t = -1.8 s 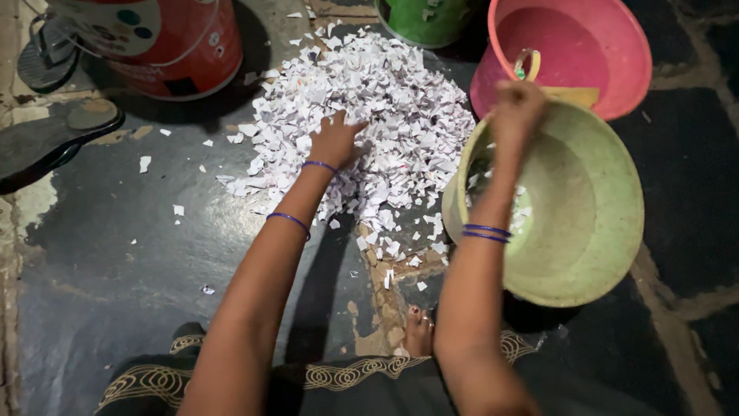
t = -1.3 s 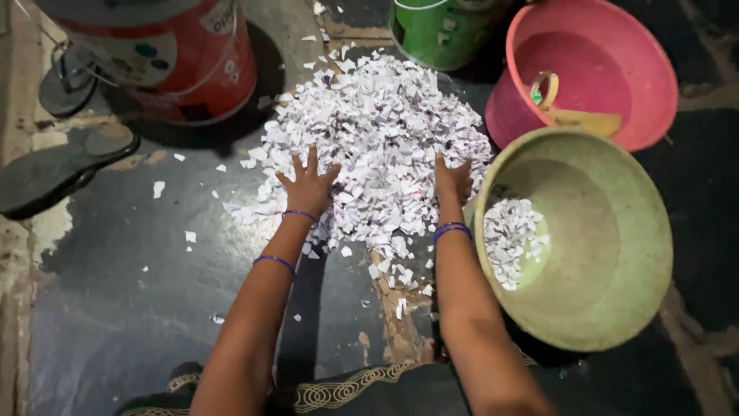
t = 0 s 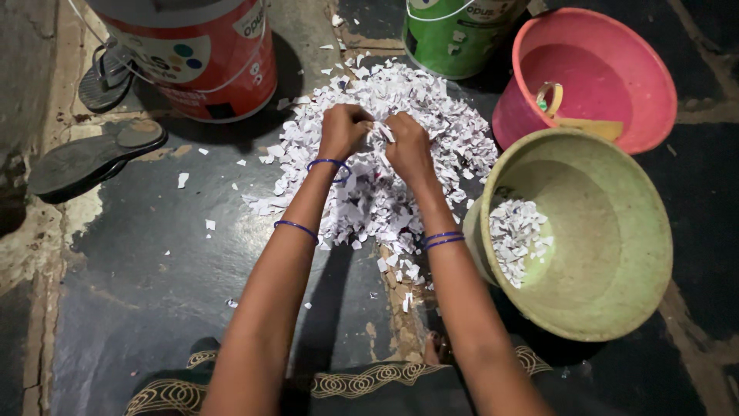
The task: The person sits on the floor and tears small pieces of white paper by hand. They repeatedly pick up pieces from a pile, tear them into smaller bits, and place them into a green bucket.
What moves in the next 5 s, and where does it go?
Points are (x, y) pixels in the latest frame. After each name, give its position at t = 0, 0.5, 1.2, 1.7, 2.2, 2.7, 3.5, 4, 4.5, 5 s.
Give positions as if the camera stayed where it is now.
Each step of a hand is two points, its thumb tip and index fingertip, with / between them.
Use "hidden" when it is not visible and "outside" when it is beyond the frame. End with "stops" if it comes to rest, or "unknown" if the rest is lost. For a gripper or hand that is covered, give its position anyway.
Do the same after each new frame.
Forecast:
handful of white paper scraps: (379, 131) (382, 119) (395, 99) (393, 104) (410, 122) (373, 111) (434, 98) (415, 105) (429, 118) (427, 119)
left hand: (369, 124)/(369, 119) (372, 110)/(373, 104) (356, 107)/(359, 102) (378, 110)/(377, 105) (375, 100)/(379, 86) (359, 108)/(361, 93) (438, 98)/(429, 86) (415, 103)/(414, 102) (415, 122)/(421, 144) (415, 120)/(414, 136)
right hand: (395, 136)/(387, 124) (374, 123)/(383, 112) (387, 95)/(396, 93) (383, 106)/(400, 95) (413, 114)/(409, 114) (378, 109)/(380, 107) (413, 109)/(410, 113) (403, 106)/(398, 114) (468, 82)/(444, 91) (473, 77)/(453, 88)

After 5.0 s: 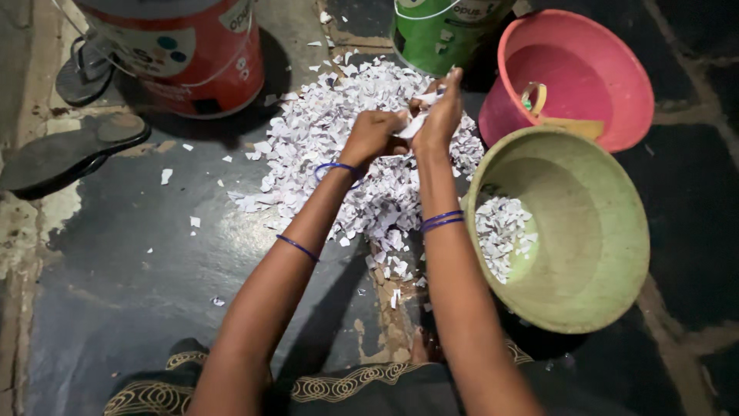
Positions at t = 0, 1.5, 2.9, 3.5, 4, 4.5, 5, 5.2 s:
handful of white paper scraps: (417, 116) (429, 97) (365, 95) (563, 116) hidden hidden hidden hidden
handful of white paper scraps: hidden hidden hidden hidden hidden (353, 151) (353, 126) (361, 122)
left hand: (404, 117)/(404, 133) (382, 107)/(382, 104) (350, 71)/(353, 74) (482, 137)/(490, 90) (337, 203)/(333, 196) (349, 152)/(348, 148) (347, 121)/(350, 124) (357, 117)/(359, 124)
right hand: (462, 74)/(443, 85) (430, 78)/(426, 75) (363, 90)/(365, 89) (578, 97)/(573, 105) (403, 133)/(407, 139) (354, 155)/(357, 152) (359, 123)/(360, 121) (367, 120)/(367, 119)

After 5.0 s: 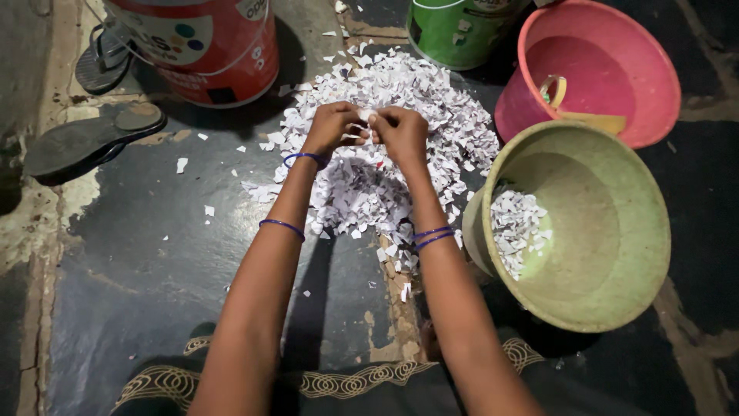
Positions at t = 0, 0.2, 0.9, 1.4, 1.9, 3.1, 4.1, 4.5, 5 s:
handful of white paper scraps: (366, 118) (375, 114) (397, 128) (352, 153) (367, 121) (386, 104) (371, 152) (370, 124) (382, 105)
left hand: (360, 113)/(363, 116) (370, 109)/(372, 117) (395, 136)/(391, 134) (347, 162)/(342, 137) (359, 118)/(362, 116) (373, 85)/(377, 85) (350, 148)/(348, 142) (368, 123)/(367, 115) (347, 103)/(347, 103)
right hand: (373, 115)/(373, 113) (380, 112)/(381, 111) (401, 115)/(394, 121) (360, 158)/(368, 159) (376, 121)/(375, 120) (390, 103)/(395, 97) (379, 162)/(392, 149) (374, 127)/(379, 130) (385, 85)/(383, 93)

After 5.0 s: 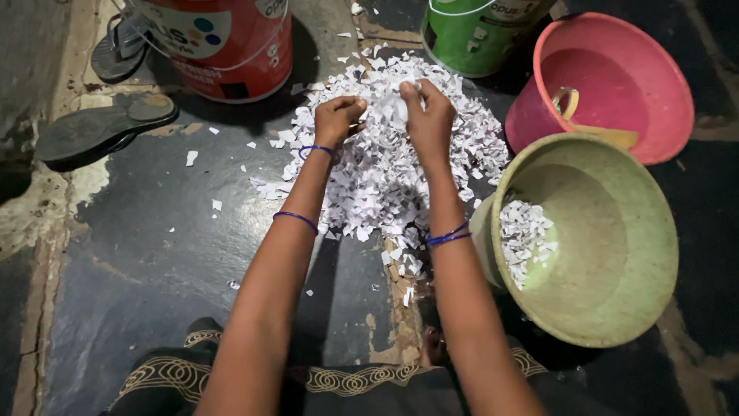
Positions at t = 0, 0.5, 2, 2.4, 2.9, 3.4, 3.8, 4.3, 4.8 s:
handful of white paper scraps: (398, 107) (399, 105) (430, 77) (402, 88) (398, 97) (404, 104) (384, 101) (395, 101) (404, 94)
left hand: (363, 104)/(362, 104) (391, 104)/(391, 105) (367, 80)/(365, 76) (393, 79)/(392, 74) (396, 91)/(399, 85) (396, 94)/(396, 90) (361, 78)/(365, 77) (389, 82)/(393, 81) (398, 75)/(402, 65)
right hand: (403, 88)/(400, 96) (402, 98)/(406, 102) (437, 65)/(431, 74) (390, 89)/(387, 98) (407, 120)/(402, 106) (408, 114)/(397, 106) (398, 100)/(390, 93) (399, 81)/(392, 102) (417, 71)/(416, 82)

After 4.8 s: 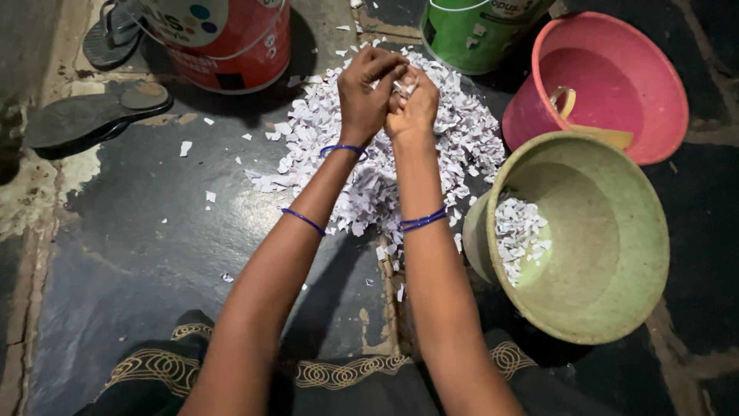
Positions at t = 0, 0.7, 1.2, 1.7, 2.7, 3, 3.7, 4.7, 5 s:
handful of white paper scraps: (403, 88) (448, 98) (560, 162) hidden hidden hidden hidden hidden hidden
handful of white paper scraps: hidden hidden hidden hidden (405, 84) (384, 110) (386, 100) (394, 96) (401, 120)
left hand: (398, 67)/(402, 58) (443, 88)/(453, 62) (432, 135)/(431, 114) (349, 176)/(336, 146) (360, 103)/(360, 106) (377, 105)/(376, 105) (374, 100)/(379, 94) (375, 86)/(372, 80) (402, 119)/(403, 109)
right hand: (417, 65)/(414, 76) (457, 77)/(445, 82) (576, 127)/(569, 148) (374, 167)/(393, 172) (402, 78)/(401, 75) (387, 115)/(386, 108) (390, 105)/(389, 99) (394, 89)/(396, 102) (413, 94)/(400, 104)

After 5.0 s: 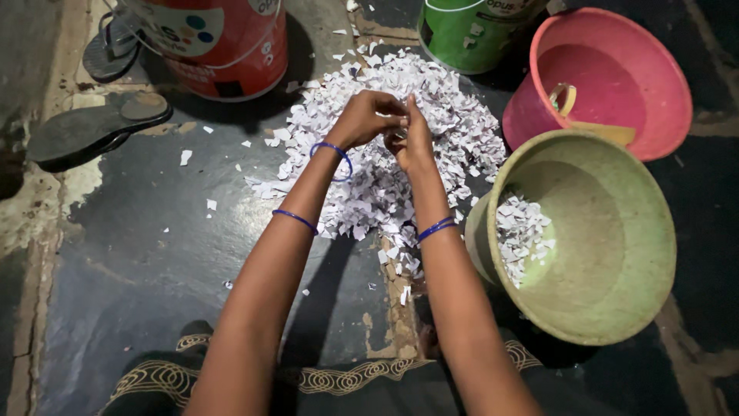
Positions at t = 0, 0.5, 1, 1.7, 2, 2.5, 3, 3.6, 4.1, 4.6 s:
handful of white paper scraps: (401, 125) (349, 140) (370, 114) (369, 108) (387, 87) (376, 102) (373, 95) (394, 104) (400, 112) (561, 137)
left hand: (401, 124)/(402, 114) (343, 147)/(332, 138) (368, 102)/(365, 109) (368, 95)/(367, 108) (361, 87)/(354, 106) (372, 95)/(372, 100) (370, 89)/(362, 96) (372, 88)/(372, 92) (411, 88)/(405, 75) (364, 102)/(350, 96)
right hand: (412, 98)/(399, 109) (356, 144)/(369, 137) (377, 113)/(376, 115) (379, 105)/(377, 106) (390, 76)/(389, 82) (388, 96)/(381, 89) (386, 87)/(384, 96) (394, 102)/(397, 100) (406, 94)/(384, 92) (576, 102)/(577, 109)

